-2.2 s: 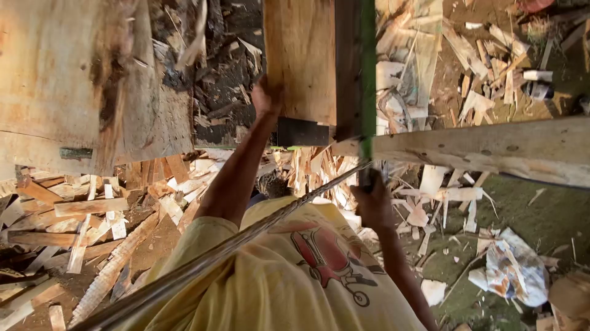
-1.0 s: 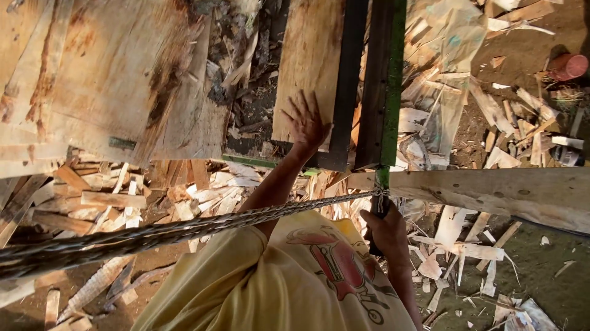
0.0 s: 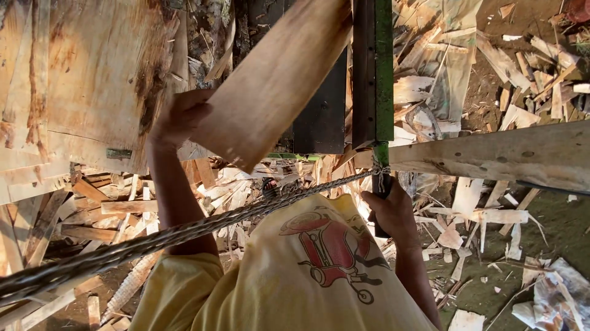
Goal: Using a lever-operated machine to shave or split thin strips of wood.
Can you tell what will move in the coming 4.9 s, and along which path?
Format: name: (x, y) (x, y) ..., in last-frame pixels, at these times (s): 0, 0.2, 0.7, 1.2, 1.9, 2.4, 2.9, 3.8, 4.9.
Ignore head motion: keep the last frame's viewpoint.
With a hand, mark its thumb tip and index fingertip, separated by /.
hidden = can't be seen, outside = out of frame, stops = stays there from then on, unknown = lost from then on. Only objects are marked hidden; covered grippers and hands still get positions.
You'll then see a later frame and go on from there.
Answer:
narrow rectangular veneer piece: (272, 78) (258, 77) (239, 82) (240, 85) (253, 72) (257, 74) (249, 79) (247, 121) (327, 68)
green cutter lever with blade: (376, 78) (375, 79) (366, 82) (354, 77) (360, 84) (362, 91) (362, 76) (348, 86) (372, 87)
left hand: (210, 107)/(217, 94) (195, 106)/(205, 92) (178, 141)/(175, 118) (234, 107)/(235, 108) (252, 95)/(245, 93) (251, 100)/(244, 95) (235, 95)/(215, 95) (247, 181)/(248, 172) (309, 104)/(308, 95)

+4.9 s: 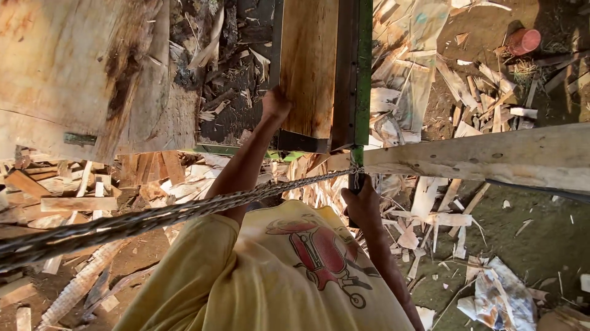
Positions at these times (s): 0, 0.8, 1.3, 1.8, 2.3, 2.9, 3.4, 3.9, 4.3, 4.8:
narrow rectangular veneer piece: (309, 64) (273, 55) (167, 52) outside outside outside stops
green cutter lever with blade: (356, 83) (349, 74) (329, 35) (284, 92) stops
large veneer sheet with ragged dark edges: (69, 64) (69, 64) (69, 64) (69, 64) (69, 64) outside outside (87, 86) (85, 114) (63, 109)
thin veneer strip: hidden hidden hidden hidden hidden hidden hidden (105, 187) (85, 198) (51, 211)
left hand: (289, 100)/(288, 91) (258, 101)/(256, 90) (234, 136)/(222, 115) (101, 166)/(92, 158) (19, 143)/outside (85, 171)/(81, 169) (100, 168)/(99, 165) (111, 183)/(93, 173) (96, 180)/(70, 168) (75, 177)/(70, 172)
right hand: (344, 189)/(355, 180) (336, 185)/(343, 179) (355, 184)/(363, 176) (324, 176)/(325, 167) (208, 195)/(212, 185) (131, 174)/(140, 171) (119, 152)/(128, 145) (228, 164)/(252, 147) (196, 177)/(196, 153) (155, 175)/(152, 147)

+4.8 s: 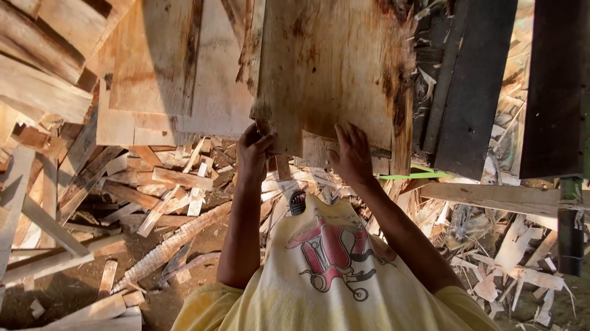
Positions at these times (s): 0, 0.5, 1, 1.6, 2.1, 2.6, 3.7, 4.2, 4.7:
large veneer sheet with ragged dark edges: (332, 64) (346, 39) (359, 40) (353, 57) (345, 62) (375, 60) (404, 56) (385, 40) (381, 46)
thin veneer strip: (318, 152) (318, 152) (318, 152) (370, 149) (372, 140) (384, 146) (425, 187) (400, 176) (398, 161)
left hand: (273, 135)/(267, 129) (282, 124)/(282, 118) (290, 114)/(289, 109) (294, 99)/(291, 94) (285, 108)/(282, 112) (274, 125)/(280, 122) (300, 117)/(301, 122) (262, 124)/(270, 125) (304, 158)/(309, 148)
right hand: (328, 150)/(338, 123) (339, 135)/(351, 113) (365, 138)/(380, 114) (402, 165)/(386, 163) (419, 136)/(412, 130) (419, 136)/(419, 134) (436, 178)/(436, 170) (419, 175)/(419, 170) (437, 172)/(430, 165)

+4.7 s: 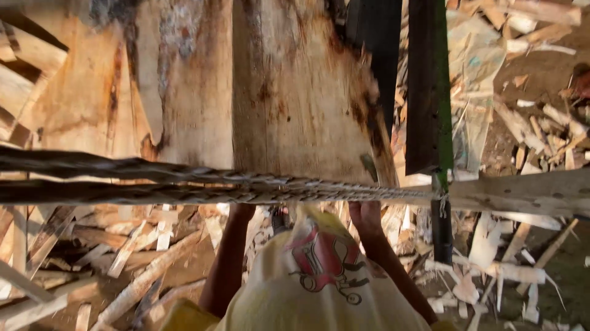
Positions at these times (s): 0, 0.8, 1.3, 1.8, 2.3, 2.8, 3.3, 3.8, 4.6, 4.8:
large veneer sheet with ragged dark edges: (263, 92) (279, 103) (275, 113) (273, 117) (276, 115) (276, 115) (273, 113) (266, 113) (263, 98) (273, 104)
thin veneer strip: (316, 181) (312, 162) (320, 192) (341, 188) (362, 161) (340, 212) hidden hidden hidden hidden
left hand: (240, 188)/(246, 179) (230, 173)/(225, 172) (263, 169)/(253, 161) (364, 158)/(371, 136) (367, 163)/(374, 136) (374, 167)/(379, 135) (356, 163)/(361, 151) (321, 219)/(327, 216) (254, 184)/(258, 187) (246, 180)/(255, 178)
right hand: (369, 185)/(362, 180) (339, 172)/(335, 177) (348, 173)/(353, 162) (361, 180)/(363, 180) (364, 162)/(361, 168) (367, 209)/(374, 204) (402, 190)/(398, 186) (401, 205)/(393, 196) (406, 186)/(378, 176) (372, 189)/(352, 185)

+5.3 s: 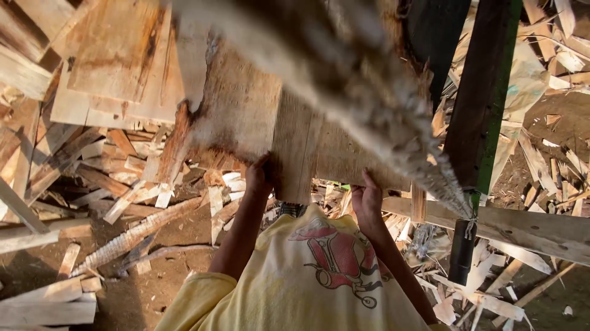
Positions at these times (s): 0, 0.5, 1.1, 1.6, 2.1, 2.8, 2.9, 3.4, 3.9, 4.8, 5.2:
green cutter lever with blade: (484, 106) (484, 106) (503, 116) (516, 113) (513, 111) (483, 117) (457, 123) (504, 114) (488, 108) (483, 119) (483, 119)
large veneer sheet with ragged dark edges: (304, 106) (332, 80) (335, 95) (341, 96) (337, 98) (332, 94) (331, 92) (335, 86) (334, 89) (349, 84) (382, 82)
left hand: (265, 154)/(271, 157) (285, 168)/(287, 164) (283, 186)/(291, 179) (288, 187)/(298, 183) (298, 177)/(305, 173) (315, 151)/(320, 150) (317, 149)/(321, 148) (303, 169)/(314, 167) (300, 186)/(307, 182) (291, 172)/(296, 177) (288, 161)/(287, 167)
right hand: (366, 171)/(367, 166) (372, 187)/(372, 180) (464, 240)/(457, 237) (464, 247)/(473, 235) (474, 250)/(484, 242) (446, 242)/(462, 231) (411, 234)/(425, 220) (464, 242)/(474, 241) (445, 235)/(479, 222) (416, 186)/(424, 178) (391, 173)/(417, 159)

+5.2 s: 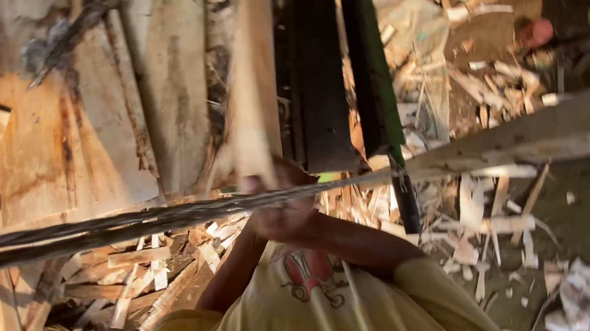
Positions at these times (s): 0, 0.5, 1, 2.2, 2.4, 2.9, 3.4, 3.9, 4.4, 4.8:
green cutter lever with blade: (372, 78) (372, 78) (372, 78) (372, 78) (372, 78) (371, 70) (372, 73) (370, 76) (365, 83) (356, 95)
large veneer sheet with ragged dark edges: (251, 97) (208, 94) (240, 105) (285, 115) (288, 115) (296, 104) (301, 94) (299, 96) (300, 101) (306, 97)
left hand: (229, 197)/(233, 202) (223, 192)/(219, 196) (185, 193)/(193, 197) (236, 196)/(235, 188) (232, 194)/(237, 182) (248, 174)/(260, 164) (282, 149)/(282, 146) (281, 139)/(281, 134) (283, 138)/(283, 136) (285, 134)/(288, 131)
right hand: (251, 186)/(263, 164) (86, 256)/(84, 195) (333, 186)/(343, 178) (397, 206)/(394, 203) (381, 208)/(376, 210) (392, 195)/(399, 187) (394, 193)/(398, 181) (387, 189)/(394, 182) (381, 187)/(386, 175) (360, 200)/(370, 194)

